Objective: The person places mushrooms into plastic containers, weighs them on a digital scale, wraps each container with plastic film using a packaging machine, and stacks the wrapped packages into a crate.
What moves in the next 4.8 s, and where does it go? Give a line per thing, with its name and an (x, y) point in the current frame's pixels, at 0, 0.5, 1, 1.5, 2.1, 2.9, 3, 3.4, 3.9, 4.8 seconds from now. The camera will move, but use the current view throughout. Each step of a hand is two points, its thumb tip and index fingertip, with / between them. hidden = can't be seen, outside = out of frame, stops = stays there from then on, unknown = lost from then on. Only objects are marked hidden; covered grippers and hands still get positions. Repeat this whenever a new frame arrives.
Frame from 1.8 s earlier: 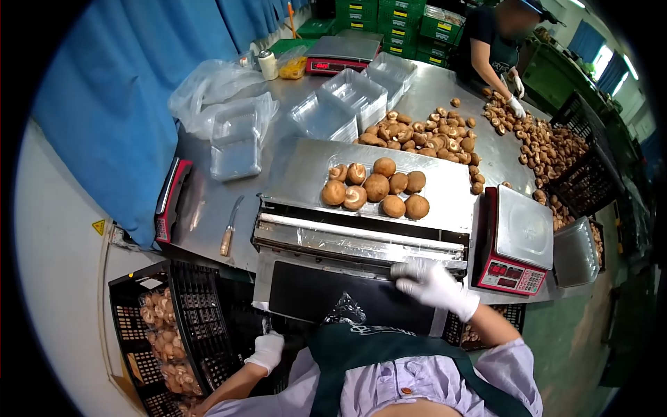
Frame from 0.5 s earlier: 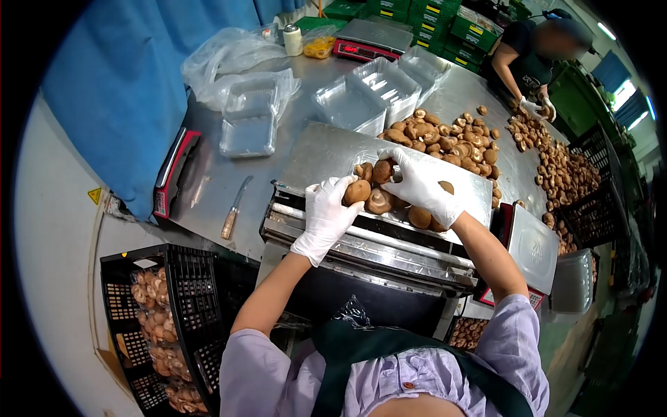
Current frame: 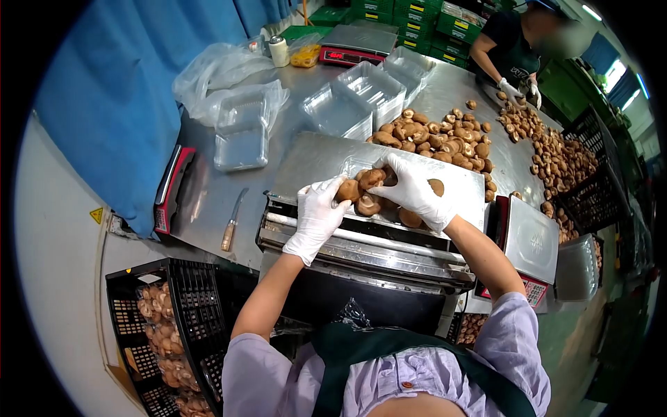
brown mushroom: (372, 179) (460, 231) (473, 225) (473, 225) (473, 225) hidden hidden hidden hidden hidden
brown mushroom: hidden hidden hidden hidden (490, 178) (383, 172) stops
sheet of clear plastic film: hidden hidden hidden hidden hidden hidden hidden hidden (385, 245) (398, 186)
left hand: (348, 204)/(343, 178) (332, 261)/(331, 240) (324, 348)/(317, 345) (314, 339)/(307, 339) (272, 336)/(267, 337) (351, 204)/(350, 176) (352, 206)/(350, 177) (339, 206)/(341, 177) (315, 242)/(320, 238) (345, 155)/(347, 157)
right hand: (372, 190)/(379, 168) (462, 242)/(472, 225) (522, 336)/(530, 335) (510, 221)/(510, 216) (487, 176)/(489, 176) (397, 177)/(381, 159) (401, 181)/(383, 161) (426, 189)/(416, 172) (452, 269)/(449, 258) (454, 189)/(453, 186)

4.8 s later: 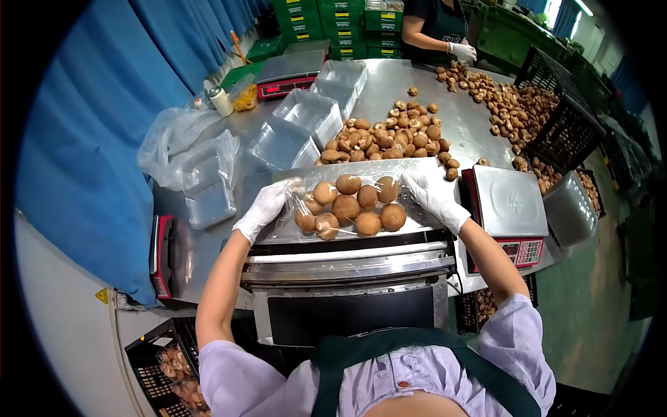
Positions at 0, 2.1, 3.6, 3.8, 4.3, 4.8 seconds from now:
clear plastic tray of mushrooms: (349, 205) (383, 359) (156, 412) (160, 398) (167, 382) (190, 395)
sheet of clear plastic film: (349, 198) (384, 356) (156, 412) (161, 398) (167, 382) (190, 395)
left hand: (292, 185)/(297, 186) (370, 364)/(386, 353) outside outside/(162, 410) (155, 401)/(163, 393) (197, 362)/(192, 364)
right hand: (403, 182)/(405, 179) (403, 322)/(395, 328) (344, 332)/(339, 334) (346, 328)/(342, 330) stops

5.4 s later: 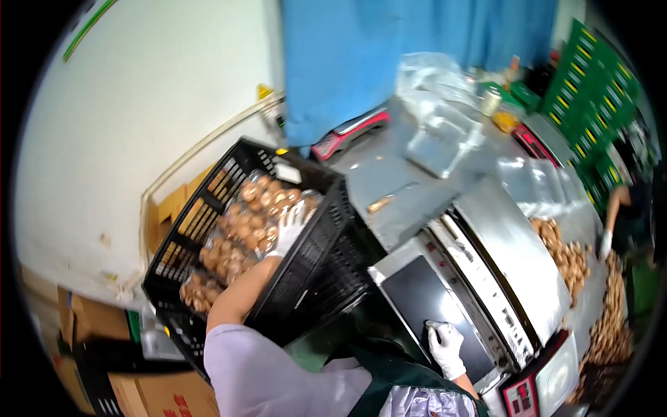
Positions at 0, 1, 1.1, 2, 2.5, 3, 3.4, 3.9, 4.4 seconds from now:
brown mushroom: hidden (504, 336) (504, 336) (504, 336) (504, 336) (504, 336) (530, 305) (532, 302) hidden
handful of brown mushrooms: hidden hidden hidden hidden hidden (548, 297) (548, 297) (552, 299) (563, 313)
left hand: (311, 230)/(311, 208) (513, 364)/(513, 357) (519, 371)/(519, 364) (537, 370)/(536, 367) (516, 371)/(512, 357) (526, 337)/(521, 337) (547, 305)/(547, 303) (550, 294)/(555, 293) (569, 301)/(562, 300)
right hand: (431, 328)/(430, 325) outside outside unknown

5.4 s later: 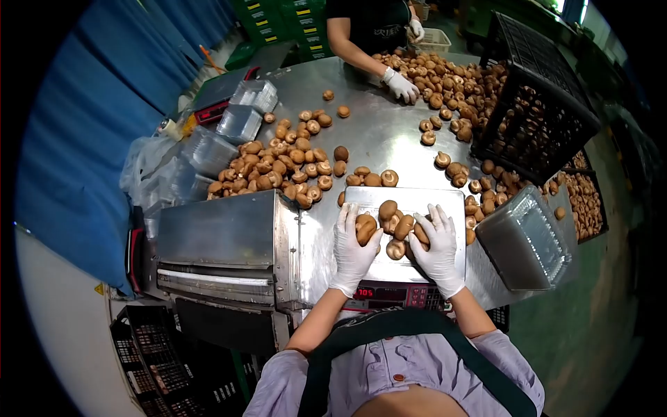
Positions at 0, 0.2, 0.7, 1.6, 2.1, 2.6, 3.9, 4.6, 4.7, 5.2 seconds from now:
brown mushroom: hidden hidden (421, 254) (421, 254) (493, 291) hidden hidden hidden hidden hidden
brown mushroom: hidden hidden hidden (431, 212) (412, 262) (412, 262) (317, 213) hidden hidden hidden
left hand: (377, 231)/(358, 208) (366, 237)/(350, 212) (328, 176)/(320, 166) (424, 222)/(438, 181) (363, 219)/(361, 200) (384, 284)/(388, 266) (325, 223)/(314, 207) (382, 215)/(384, 194) (394, 226)/(398, 204) (387, 248)/(390, 223)
right hand: (412, 237)/(417, 215) (422, 244)/(431, 218) (458, 227)/(462, 211) (440, 227)/(451, 199) (488, 291)/(491, 279) (465, 270)/(481, 252) (429, 273)/(440, 244) (439, 270)/(449, 244) (432, 271)/(440, 243) (422, 264)/(440, 244)

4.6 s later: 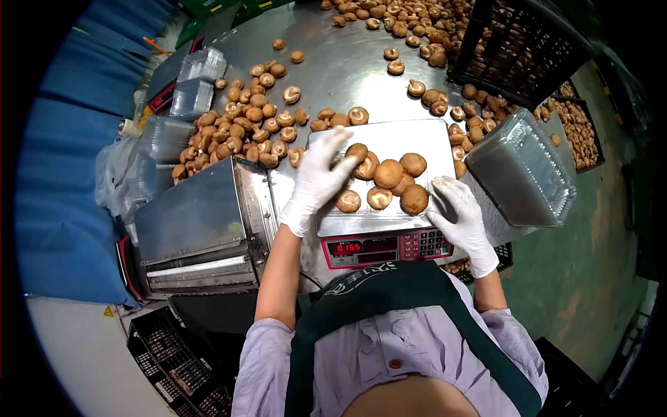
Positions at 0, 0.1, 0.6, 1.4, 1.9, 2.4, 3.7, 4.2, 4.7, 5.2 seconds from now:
clear plastic tray: (373, 186) (373, 186) (373, 186) (373, 186) (373, 186) (373, 186) (247, 211) (177, 223) (166, 239) (166, 239)
handful of brown mushrooms: (380, 180) (380, 180) (380, 180) (380, 180) (380, 180) (380, 180) (235, 224) (174, 228) (166, 239) (166, 239)
left hand: (351, 159)/(349, 134) (368, 169)/(369, 143) (364, 196)/(363, 167) (399, 200)/(404, 189) (389, 188)/(390, 182) (277, 209)/(269, 195) (204, 224)/(211, 224) (160, 232)/(164, 233) (156, 279)/(160, 276) (156, 281)/(159, 277)
right hand: (430, 214)/(436, 182) (422, 216)/(426, 182) (409, 208)/(426, 183) (415, 203)/(423, 178) (417, 202)/(425, 179) (444, 172)/(449, 157) (309, 186)/(319, 186) (198, 212)/(208, 207) (223, 276)/(214, 266) (232, 269)/(227, 264)

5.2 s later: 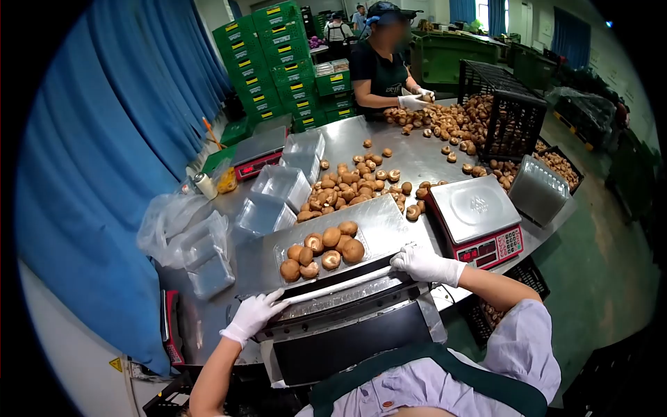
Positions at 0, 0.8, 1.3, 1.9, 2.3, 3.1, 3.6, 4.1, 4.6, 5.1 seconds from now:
clear plastic tray: (321, 253) (321, 253) (321, 253) (321, 252) (355, 342) (374, 360) (392, 388) (359, 416) (350, 406) outside
handful of brown mushrooms: (321, 253) (321, 253) (321, 253) (321, 252) (355, 342) (374, 360) (394, 388) (361, 416) (353, 407) outside
sheet of clear plastic film: (340, 289) (301, 203) (322, 249) (323, 253) (357, 347) (375, 360) (408, 369) (378, 390) (366, 383) outside
left hand: (274, 310)/(282, 304) (219, 223)/(217, 215) (272, 248)/(280, 253) (273, 264)/(280, 275) (302, 360)/(306, 365) (367, 389)/(376, 382) (375, 397)/(397, 389) (316, 410)/(327, 403) outside outside
right hand: (402, 271)/(396, 268) (374, 171)/(374, 155) (361, 220)/(364, 230) (368, 236)/(372, 240) (404, 320)/(405, 318) (419, 337)/(416, 339) (389, 347)/(387, 349) (358, 384)/(348, 396) (340, 371)/(337, 366) (332, 370)/(328, 372)

